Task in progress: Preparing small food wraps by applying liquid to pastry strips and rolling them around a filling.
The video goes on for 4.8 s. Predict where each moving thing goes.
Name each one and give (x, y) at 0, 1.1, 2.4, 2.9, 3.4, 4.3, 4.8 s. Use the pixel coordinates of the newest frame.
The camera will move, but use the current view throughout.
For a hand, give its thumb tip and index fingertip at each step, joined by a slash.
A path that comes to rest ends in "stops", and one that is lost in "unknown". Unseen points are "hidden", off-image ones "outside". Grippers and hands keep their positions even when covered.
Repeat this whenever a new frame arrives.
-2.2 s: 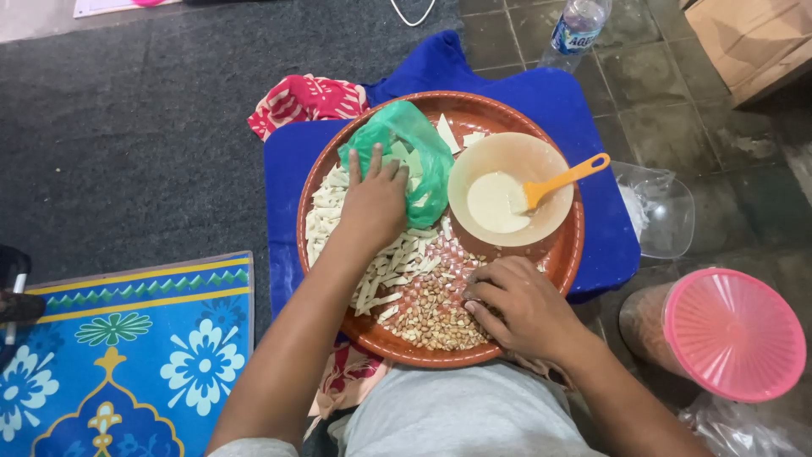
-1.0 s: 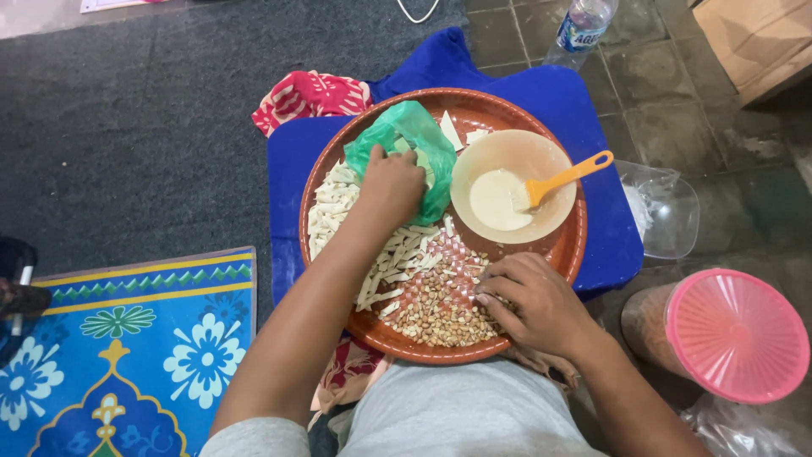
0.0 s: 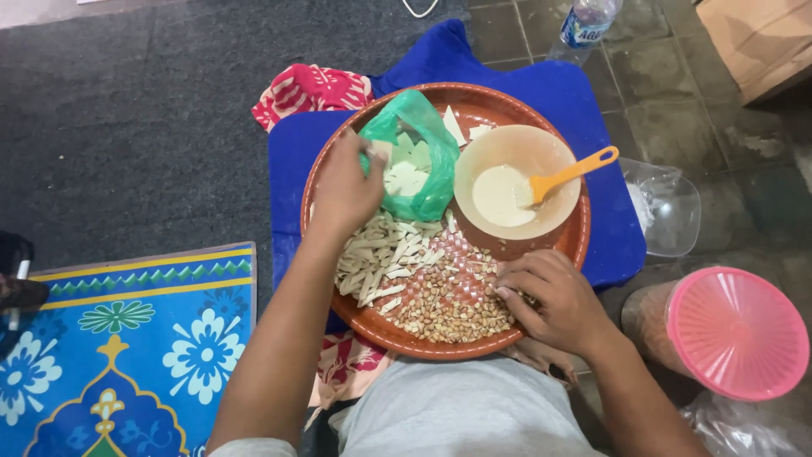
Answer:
green plastic bag: (411, 155) (413, 158) (413, 158) (430, 172) (417, 199) (392, 169) (400, 173)
small pastry square: (379, 151) (424, 158) (463, 212) (477, 169) hidden hidden (405, 182)
left hand: (382, 161)/(369, 154) (425, 169)/(416, 166) (426, 196)/(424, 186) (420, 146)/(414, 140) (406, 140)/(412, 134) (395, 164)/(395, 160) (393, 194)/(384, 159)
right hand: (500, 292)/(503, 285) (592, 180)/(625, 159) (475, 207)/(473, 202) (483, 170)/(489, 163) (429, 198)/(434, 191) (407, 181)/(420, 192) (419, 187)/(422, 177)

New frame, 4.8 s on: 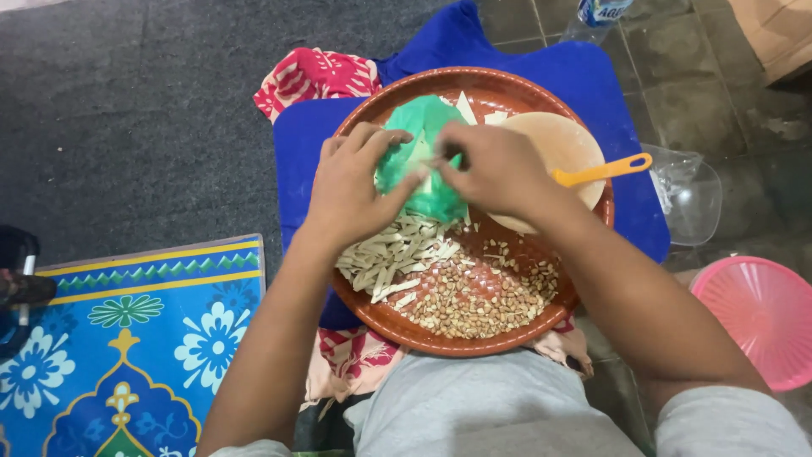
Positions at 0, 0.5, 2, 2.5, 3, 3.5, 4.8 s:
green plastic bag: (424, 155) (440, 148) (445, 130) stops
orange pastry brush: (590, 174) (590, 174) (572, 167) (576, 181) (569, 179) (566, 172) (558, 176)
small pastry square: (426, 165) (525, 189) (498, 173) (496, 163) (506, 174) (515, 173) (521, 180)
left hand: (416, 177)/(406, 140) (440, 195)/(453, 171) (486, 174)/(481, 176) (483, 167)/(478, 161) (494, 173)/(471, 148) (505, 171)/(475, 146) (513, 169)/(484, 140)
right hand: (442, 170)/(444, 159) (539, 195)/(546, 182) (590, 165)/(621, 126) (608, 177)/(601, 167) (629, 189)/(618, 170) (641, 184)/(621, 168) (626, 181)/(608, 167)

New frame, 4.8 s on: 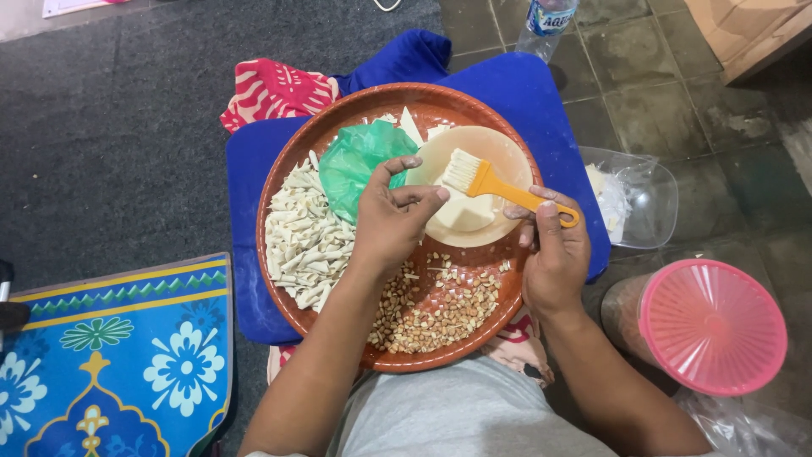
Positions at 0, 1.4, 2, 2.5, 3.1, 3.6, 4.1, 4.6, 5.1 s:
orange pastry brush: (507, 190) (513, 199) (539, 181) (504, 162) stops
small pastry square: (452, 203) (430, 176) (442, 205) (458, 215) (460, 212) (457, 206) (450, 204) (420, 204) (412, 199)
left hand: (441, 193)/(416, 164) (417, 183)/(390, 173) (427, 198)/(403, 183) (449, 212)/(431, 193) (451, 210)/(431, 192) (443, 203)/(426, 185) (439, 197)/(414, 185) (408, 209)/(378, 199) (399, 204)/(368, 193)
right hand: (550, 202)/(536, 188) (557, 208)/(545, 195) (601, 146)/(568, 164) (532, 99)/(521, 133) (541, 94)/(532, 130) (544, 101)/(538, 125) (542, 98)/(533, 132) (512, 131)/(518, 142) (412, 326)/(412, 315)

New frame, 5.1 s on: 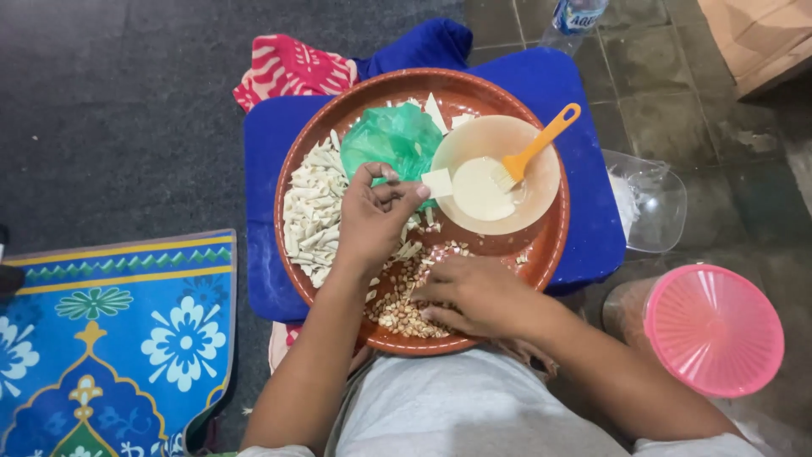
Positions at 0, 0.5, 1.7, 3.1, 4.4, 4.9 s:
small pastry square: (436, 184) (448, 187) (466, 212) (474, 217) (450, 195) (463, 213)
left hand: (424, 188)/(392, 176) (435, 191)/(406, 177) (455, 206)/(421, 195) (468, 222)/(429, 200) (443, 199)/(398, 197) (454, 211)/(407, 205)
right hand: (428, 311)/(427, 301) (428, 307)/(431, 303) (477, 231)/(483, 228) (479, 218)/(481, 217) (465, 264)/(470, 267) (473, 246)/(480, 241)

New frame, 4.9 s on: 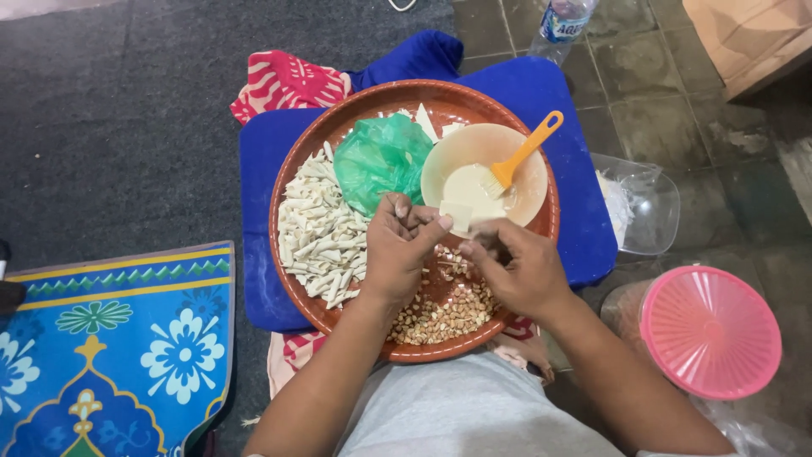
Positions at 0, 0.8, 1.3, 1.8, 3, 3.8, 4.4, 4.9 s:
small pastry square: (457, 217) (471, 231) (467, 229) (467, 228) (468, 226) (472, 236) (469, 232) (462, 233)
left hand: (447, 215)/(403, 210) (463, 236)/(414, 222) (463, 236)/(414, 224) (467, 234)/(414, 224) (471, 230)/(422, 219) (467, 237)/(422, 220) (466, 237)/(430, 216) (456, 236)/(428, 219)
right hand: (467, 248)/(474, 244) (488, 232)/(478, 221) (479, 236)/(477, 225) (481, 234)/(478, 226) (481, 242)/(470, 219) (479, 239)/(479, 228) (481, 240)/(478, 229) (479, 245)/(471, 236)

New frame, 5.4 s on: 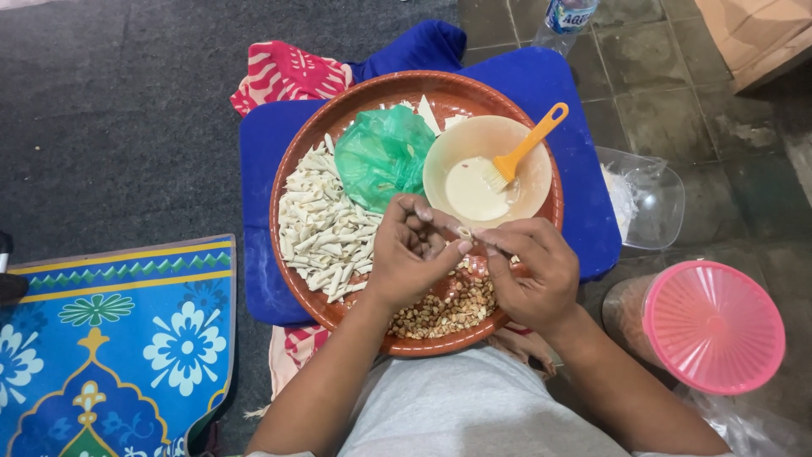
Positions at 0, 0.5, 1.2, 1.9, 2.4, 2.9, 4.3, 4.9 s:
small pastry square: (466, 235) (502, 293) (502, 300) (494, 304) (487, 287) (428, 247) (407, 263) (430, 277)
left hand: (461, 244)/(420, 218) (490, 290)/(442, 286) (497, 299)/(463, 300) (486, 304)/(454, 319) (478, 287)/(456, 300) (434, 251)/(427, 239) (404, 275)/(396, 243) (430, 284)/(425, 261)
right hand: (490, 240)/(481, 236) (526, 275)/(568, 239) (504, 284)/(530, 245) (472, 311)/(490, 274) (476, 304)/(492, 269) (481, 292)/(483, 269) (476, 294)/(471, 282) (453, 297)/(440, 279)

